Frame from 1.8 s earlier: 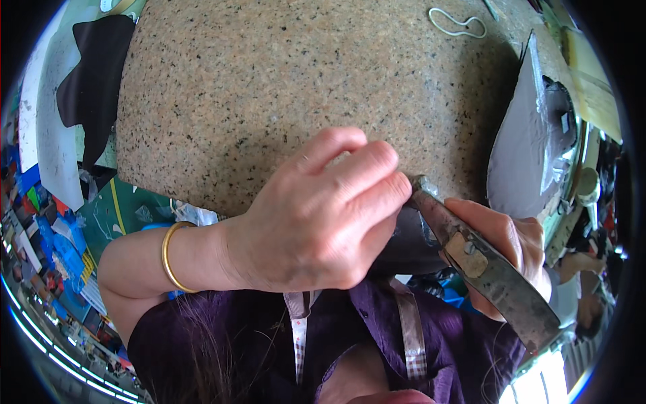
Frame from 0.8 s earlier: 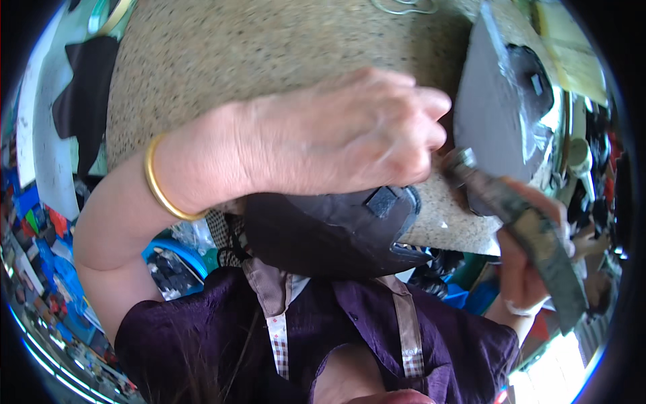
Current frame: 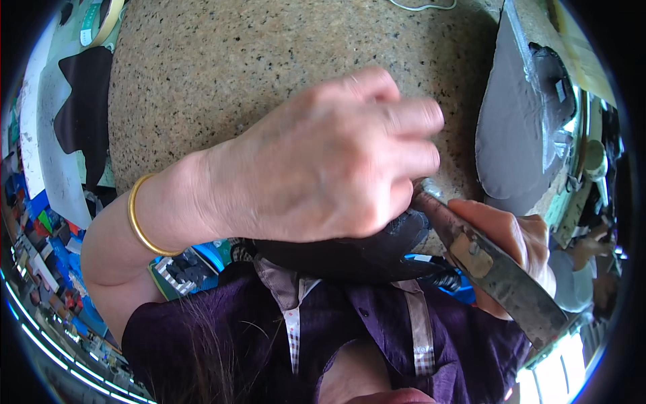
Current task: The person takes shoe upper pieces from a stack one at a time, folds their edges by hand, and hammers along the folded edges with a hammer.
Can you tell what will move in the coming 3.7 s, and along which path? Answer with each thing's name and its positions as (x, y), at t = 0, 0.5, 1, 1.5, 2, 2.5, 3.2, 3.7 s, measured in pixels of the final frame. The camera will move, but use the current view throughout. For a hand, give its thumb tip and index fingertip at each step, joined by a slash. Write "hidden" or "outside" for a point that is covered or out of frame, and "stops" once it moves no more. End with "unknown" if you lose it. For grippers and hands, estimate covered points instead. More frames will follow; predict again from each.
metal hammer with wooden handle: (474, 257) (478, 249) (475, 244) (471, 241) (498, 227) (460, 248) hidden hidden
dark brown shoe upper piece: (343, 250) (348, 248) (352, 243) (368, 253) (379, 250) (393, 253) (534, 139) (524, 124)
left hand: (377, 189)/(394, 179) (368, 191)/(379, 178) (357, 194)/(369, 174) (356, 206)/(376, 186) (349, 217)/(367, 191) (348, 235)/(362, 210) (581, 60)/(569, 45) unknown
right hand: (451, 254)/(453, 211) (448, 248)/(450, 202) (443, 251)/(446, 205) (439, 248)/(440, 203) (462, 233)/(465, 180) (437, 248)/(434, 200) unknown

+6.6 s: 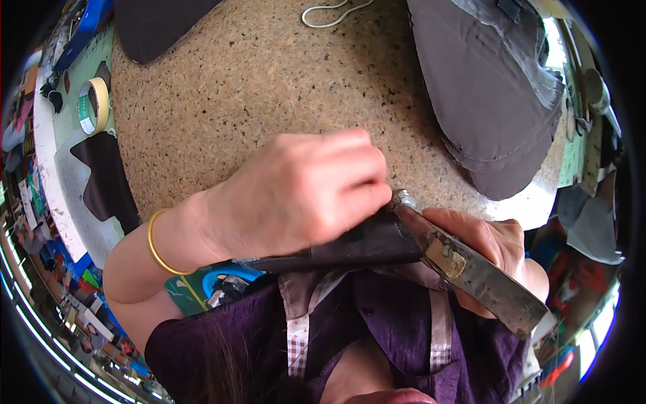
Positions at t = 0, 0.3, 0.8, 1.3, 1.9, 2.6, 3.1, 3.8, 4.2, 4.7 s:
metal hammer with wooden handle: (452, 261) (448, 258) (462, 249) (459, 240) (454, 232) (415, 250) (431, 246) (401, 252) (396, 244) (399, 238)
dark brown shoe upper piece: (348, 245) (364, 244) (357, 242) (362, 241) (368, 240) (360, 245) (367, 246) (335, 255) (342, 254) (353, 255)
left hand: (353, 208)/(372, 189) (354, 211)/(372, 192) (344, 215)/(359, 193) (337, 222)/(347, 196) (325, 232)/(338, 207) (319, 234)/(324, 208) (328, 233)/(329, 219) (304, 243)/(294, 222) (308, 247)/(299, 227) (321, 252)/(309, 235)
right hand: (447, 250)/(432, 208) (446, 245)/(429, 203) (438, 243)/(430, 201) (432, 244)/(421, 207) (420, 236)/(408, 192) (393, 245)/(375, 195) (396, 244)/(381, 200) (384, 253)/(359, 219) (375, 249)/(357, 212) (379, 251)/(359, 213)

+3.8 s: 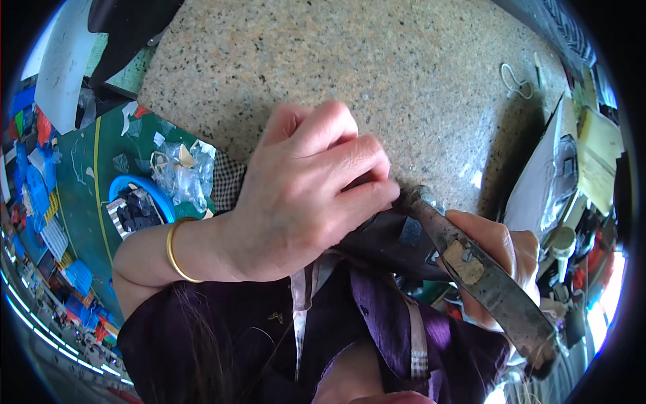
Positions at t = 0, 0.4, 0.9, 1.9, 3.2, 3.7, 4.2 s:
metal hammer with wooden handle: (468, 266) (472, 258) (475, 255) (573, 279) (549, 310) (557, 288) (565, 260)
dark brown shoe upper piece: (378, 240) (384, 242) (393, 248) (433, 277) (553, 218) stops
left hand: (366, 212)/(382, 186) (360, 218)/(379, 194) (363, 229)/(380, 207) (409, 282)/(417, 285) unknown
right hand: (440, 261)/(449, 223) (437, 254)/(452, 217) (437, 257)/(450, 218) (551, 269)/(572, 244) (544, 276)/(562, 260) (561, 272)/(578, 256) (552, 257)/(567, 239)

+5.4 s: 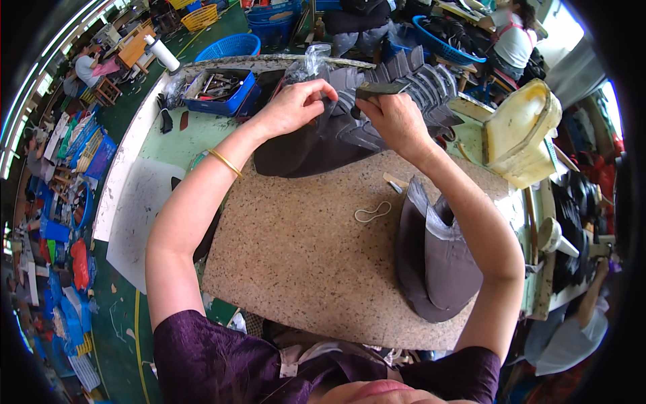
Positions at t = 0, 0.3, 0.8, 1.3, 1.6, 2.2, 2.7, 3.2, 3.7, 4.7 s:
metal hammer with wooden handle: (380, 93) (360, 100) (353, 103) (428, 310) (387, 367) (384, 349) (394, 346) (384, 349) (374, 337) (375, 337)
dark brown shoe upper piece: (295, 139) (253, 115) (279, 202) (316, 333) (327, 338) (320, 336) (326, 341) (328, 341) (343, 341) (346, 339)
left hand: (321, 106)/(333, 102) (266, 73)/(285, 67) (267, 174)/(263, 154) (345, 344)/(348, 334) (366, 325)/(370, 315) (346, 319)/(353, 312) (335, 318)/(346, 313) (334, 316)/(343, 309) (332, 317)/(343, 309) (323, 322)/(328, 311)
right hand: (359, 102)/(367, 108) (348, 115)/(360, 118) (319, 113)/(331, 132) (417, 321)/(412, 309) (368, 363)/(361, 348) (374, 354)/(372, 329) (376, 353)/(381, 323) (381, 351)/(375, 324) (365, 337)/(365, 309) (370, 334)/(362, 310)

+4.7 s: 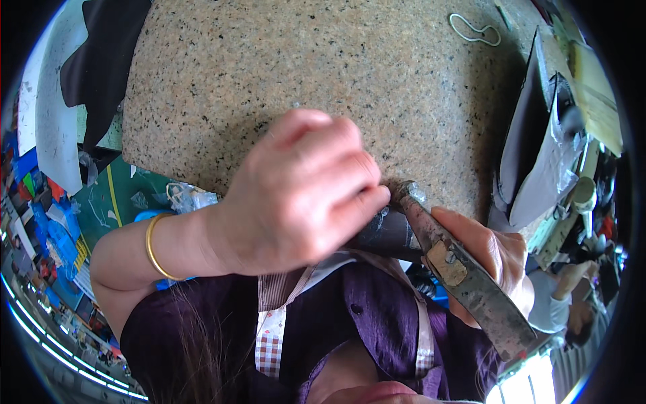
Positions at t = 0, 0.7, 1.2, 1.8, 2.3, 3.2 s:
metal hammer with wooden handle: (450, 266) (447, 263) (501, 272) (456, 260) (449, 256) (435, 262)
dark brown shoe upper piece: (376, 232) (382, 237) (391, 247) (383, 243) (363, 235) (380, 246)
left hand: (352, 209)/(368, 192) (353, 222)/(367, 203) (377, 206)/(382, 193) (364, 209)/(372, 196) (342, 209)/(353, 190) (352, 231)/(351, 214)
right hand: (434, 249)/(441, 208) (426, 257)/(432, 214) (472, 268)/(488, 224) (436, 256)/(438, 207) (424, 257)/(426, 209) (413, 253)/(410, 205)

